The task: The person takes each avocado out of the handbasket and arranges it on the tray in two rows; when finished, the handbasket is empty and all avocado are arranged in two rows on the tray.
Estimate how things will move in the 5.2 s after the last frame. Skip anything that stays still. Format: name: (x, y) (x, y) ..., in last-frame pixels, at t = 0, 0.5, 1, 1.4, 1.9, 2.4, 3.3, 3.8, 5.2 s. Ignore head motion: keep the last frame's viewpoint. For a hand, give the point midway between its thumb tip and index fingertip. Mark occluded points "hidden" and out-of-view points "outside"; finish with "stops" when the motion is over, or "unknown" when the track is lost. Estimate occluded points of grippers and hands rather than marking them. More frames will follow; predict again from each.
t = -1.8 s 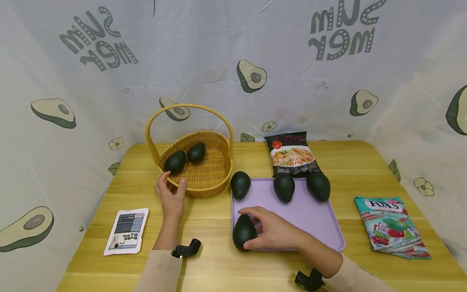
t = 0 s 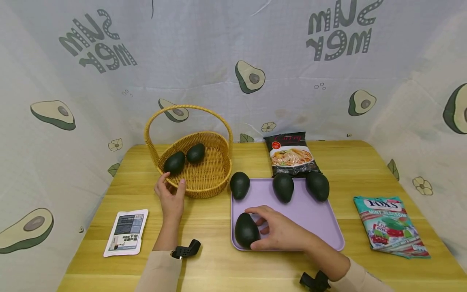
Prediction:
dark green avocado: (196, 153) (196, 153) (196, 153) (196, 153) (196, 153) (196, 153) (194, 152) (195, 151) (227, 171)
right hand: (256, 230) (251, 232) (255, 229) (256, 227) (230, 188) (205, 153) (199, 150) (199, 149) (232, 172)

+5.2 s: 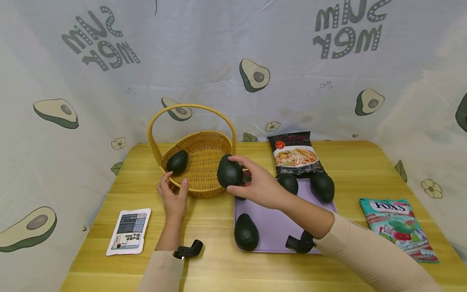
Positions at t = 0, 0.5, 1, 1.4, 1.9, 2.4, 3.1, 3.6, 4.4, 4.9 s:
dark green avocado: (230, 172) (258, 186) (279, 208) (291, 222) (294, 232) (296, 233) (294, 234) stops
right hand: (235, 173) (265, 188) (286, 212) (298, 226) (300, 234) (301, 233) (300, 233) (302, 226) (260, 177) (215, 159)

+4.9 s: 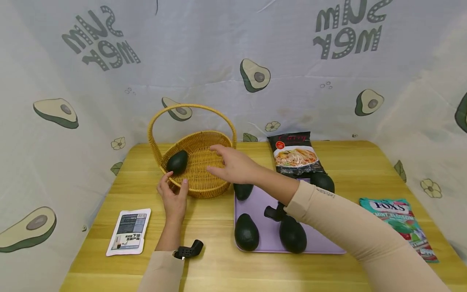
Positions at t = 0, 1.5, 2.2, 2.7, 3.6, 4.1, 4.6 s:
dark green avocado: (177, 162) (177, 162) (177, 162) (185, 152) (211, 174) (251, 189) (288, 200)
right hand: (216, 159) (187, 154) (186, 154) (192, 144) (216, 165) (258, 180) (295, 192)

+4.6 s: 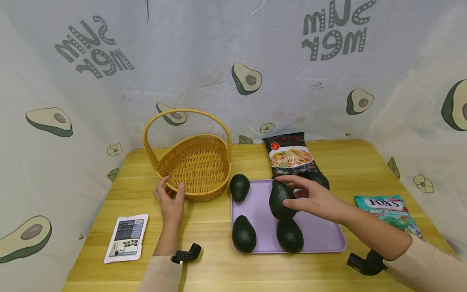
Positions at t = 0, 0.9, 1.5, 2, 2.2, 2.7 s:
dark green avocado: (283, 200) (332, 228) stops
right hand: (290, 191) (340, 218) (340, 216) (337, 221) (337, 218) (355, 173)

